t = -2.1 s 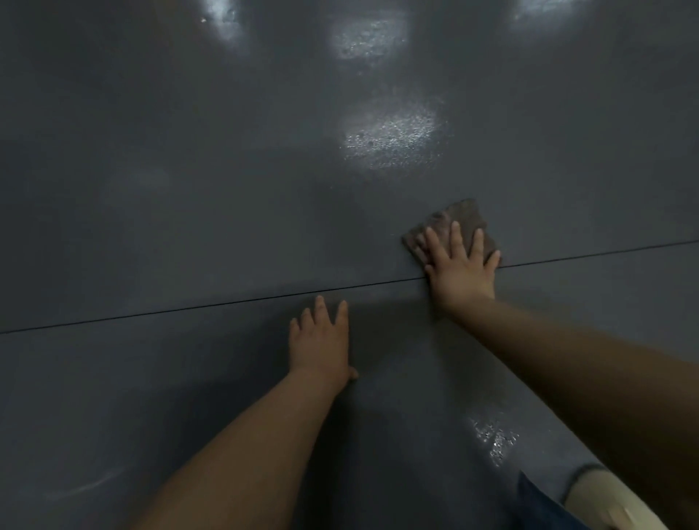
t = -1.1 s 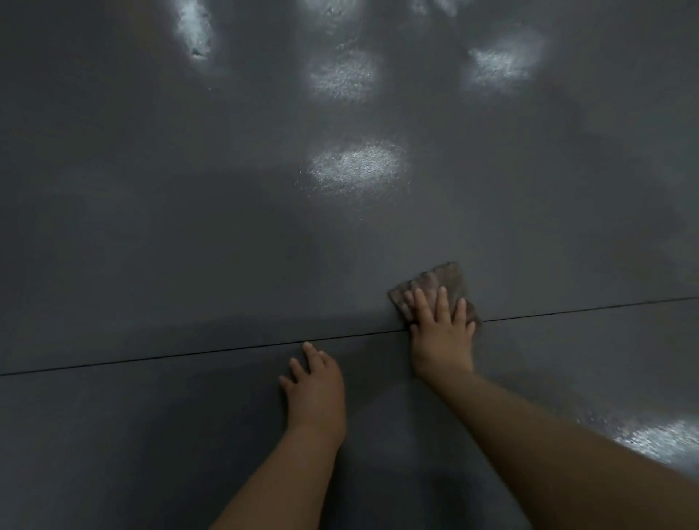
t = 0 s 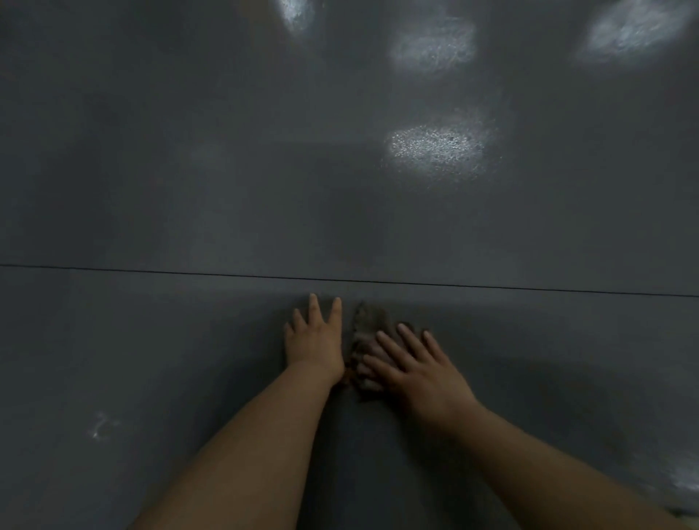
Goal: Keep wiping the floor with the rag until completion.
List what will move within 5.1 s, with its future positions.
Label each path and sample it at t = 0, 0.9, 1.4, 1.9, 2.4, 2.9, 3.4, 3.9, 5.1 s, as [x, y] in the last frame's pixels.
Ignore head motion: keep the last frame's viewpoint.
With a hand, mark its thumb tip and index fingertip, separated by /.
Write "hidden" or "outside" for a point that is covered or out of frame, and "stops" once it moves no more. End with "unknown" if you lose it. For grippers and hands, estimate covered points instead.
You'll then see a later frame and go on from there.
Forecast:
gray-brown rag: [382, 348] [412, 306] [293, 320] [285, 351] [302, 312] [242, 263] [226, 251] [245, 342] [99, 310]
left hand: [345, 367]/[333, 293] [303, 346]/[319, 293] [244, 347]/[267, 301] [285, 306]/[303, 266] [327, 357]/[329, 305] [278, 270]/[263, 235] [252, 265]/[250, 232] [258, 385]/[280, 344] [132, 308]/[115, 286]
right hand: [396, 392]/[380, 365] [403, 333]/[396, 293] [283, 350]/[291, 305] [331, 374]/[331, 351] [319, 344]/[339, 320] [330, 317]/[342, 287] [305, 328]/[341, 287] [292, 367]/[315, 318] [252, 332]/[286, 302]

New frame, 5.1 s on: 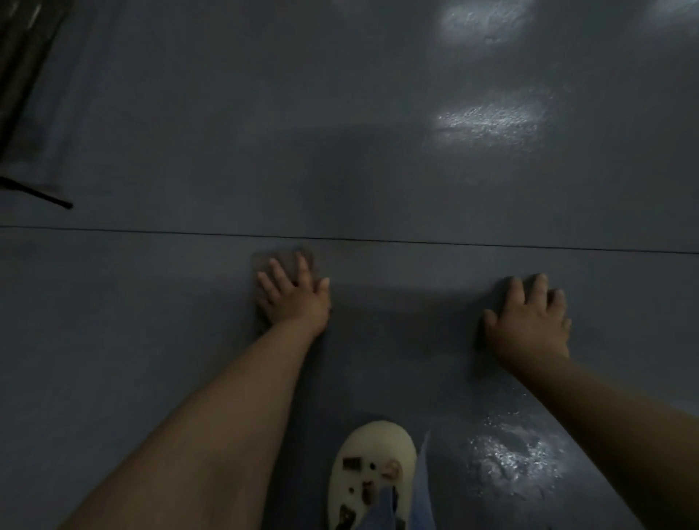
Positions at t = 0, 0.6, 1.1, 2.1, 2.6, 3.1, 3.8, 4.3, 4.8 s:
gray-brown rag: [287, 281] [219, 294] [280, 258] [180, 432] [290, 381] [268, 448] [282, 376] [219, 407] [196, 351]
left hand: [323, 279]/[297, 255] [247, 285]/[222, 269] [308, 266]/[295, 234] [213, 400]/[179, 403] [297, 407]/[295, 358] [255, 493]/[254, 421] [211, 478]/[177, 421] [185, 487]/[161, 416] [182, 481]/[150, 412]
right hand: [486, 307]/[517, 274] [395, 328]/[400, 286] [389, 325]/[399, 285] [396, 378]/[396, 341] [373, 390]/[382, 350] [347, 499]/[354, 447] [261, 403]/[283, 353] [216, 445]/[233, 408] [190, 379]/[180, 346]

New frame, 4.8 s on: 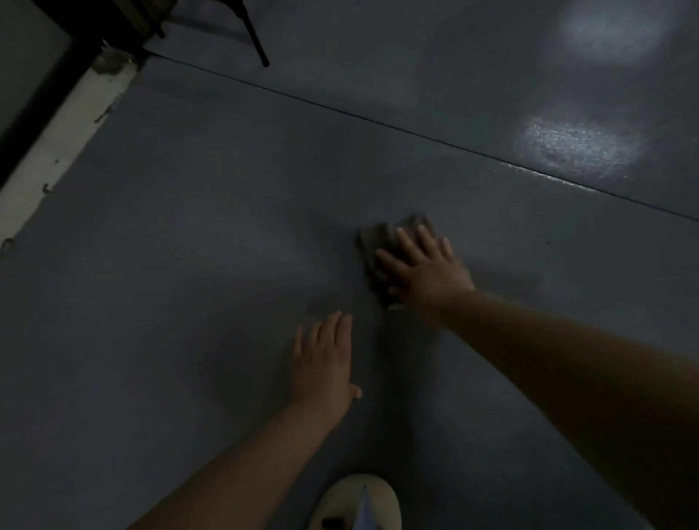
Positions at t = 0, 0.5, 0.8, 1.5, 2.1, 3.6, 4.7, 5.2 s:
gray-brown rag: [398, 255] [451, 198] [456, 177] [384, 358] [435, 396] [594, 467] [522, 375] [377, 394]
left hand: [364, 378]/[344, 300] [358, 376]/[346, 303] [363, 377]/[349, 303] [340, 384]/[346, 327] [371, 409]/[387, 355] [432, 487]/[456, 431] [385, 442]/[399, 383] [322, 407]/[308, 350]
right hand: [387, 281]/[376, 245] [439, 219]/[440, 181] [433, 196]/[436, 160] [381, 409]/[374, 385] [410, 446]/[401, 402] [568, 504]/[564, 444] [523, 412]/[502, 366] [393, 416]/[355, 386]

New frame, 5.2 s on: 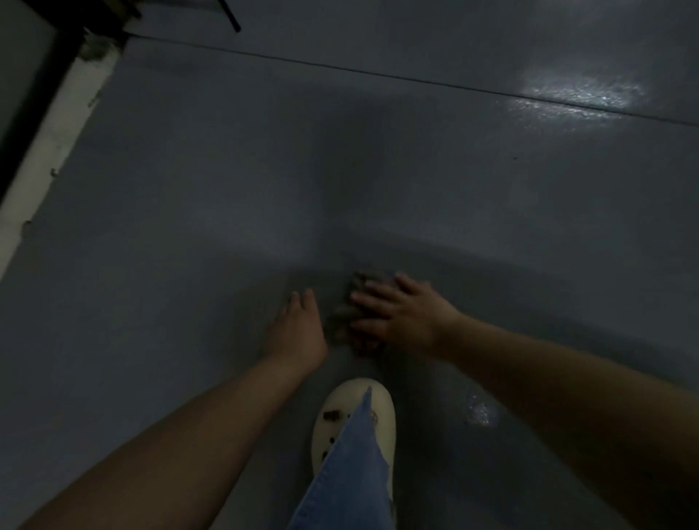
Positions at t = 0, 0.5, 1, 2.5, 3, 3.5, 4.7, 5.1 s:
gray-brown rag: [366, 311] [421, 340] outside outside outside outside outside outside
left hand: [318, 328]/[301, 283] [383, 305]/[390, 262] [534, 330]/[552, 296] [666, 437]/[655, 333] [670, 440]/[646, 331] [667, 435]/[644, 331] outside outside
right hand: [382, 329]/[345, 307] [427, 389]/[407, 375] [689, 345]/outside outside outside outside/[678, 465] outside outside

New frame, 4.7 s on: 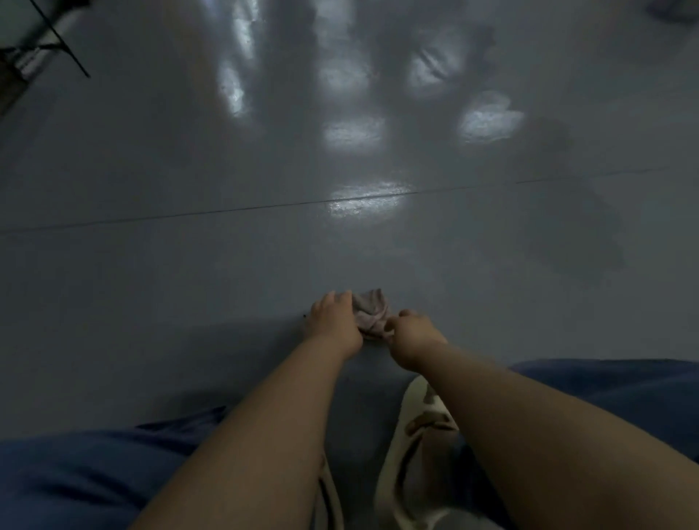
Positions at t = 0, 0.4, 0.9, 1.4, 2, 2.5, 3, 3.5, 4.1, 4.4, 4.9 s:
gray-brown rag: [368, 314] [377, 311] [369, 318] [426, 330] [461, 346] [460, 287] [470, 287] [461, 244] [485, 263] [491, 277] [534, 296]
left hand: [356, 326]/[346, 285] [378, 305]/[357, 272] [375, 304]/[347, 293] [440, 320]/[434, 296] [458, 350]/[458, 335] [478, 295]/[468, 269] [429, 327]/[417, 269] stops
right hand: [391, 335]/[388, 326] [411, 321]/[409, 310] [444, 318]/[436, 297] [478, 323]/[473, 318] [501, 320]/[506, 309] [513, 308]/[514, 303] [449, 298]/[443, 282] [444, 252]/[448, 234] [469, 269]/[476, 251] [467, 281]/[480, 264] [512, 297]/[527, 285]

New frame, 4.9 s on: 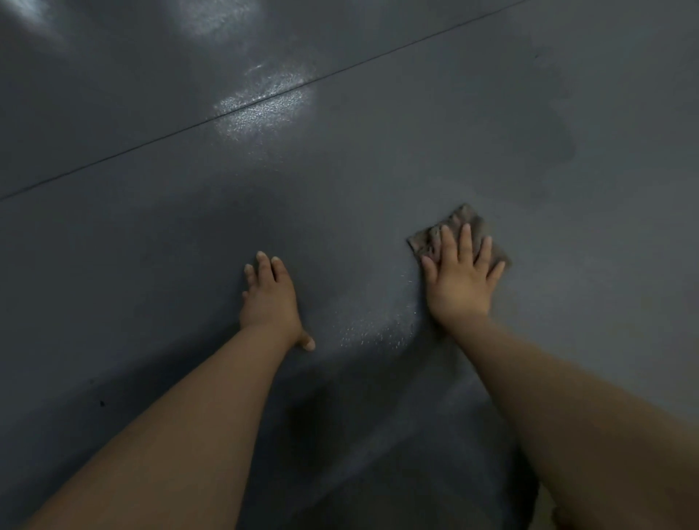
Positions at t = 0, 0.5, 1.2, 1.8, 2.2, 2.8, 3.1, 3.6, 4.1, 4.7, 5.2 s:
gray-brown rag: [457, 245] [400, 292] [380, 380] [414, 418] [446, 349] [447, 357] [468, 295] [475, 428] [553, 383] [479, 364] [474, 259]
left hand: [314, 344]/[270, 253] [316, 341]/[287, 260] [336, 450]/[298, 353] [333, 449]/[297, 352] [332, 451]/[298, 352] [333, 450]/[297, 351] [333, 449]/[296, 350] [333, 454]/[296, 351] [332, 454]/[296, 352] [425, 419]/[408, 335] [445, 408]/[427, 315]
right hand: [426, 255]/[445, 227] [386, 320]/[386, 291] [365, 425]/[362, 388] [373, 448]/[393, 409] [424, 370]/[426, 330] [420, 373]/[423, 332] [448, 307]/[452, 269] [439, 432]/[468, 397] [524, 380]/[548, 352] [456, 381]/[456, 338] [451, 270]/[456, 236]

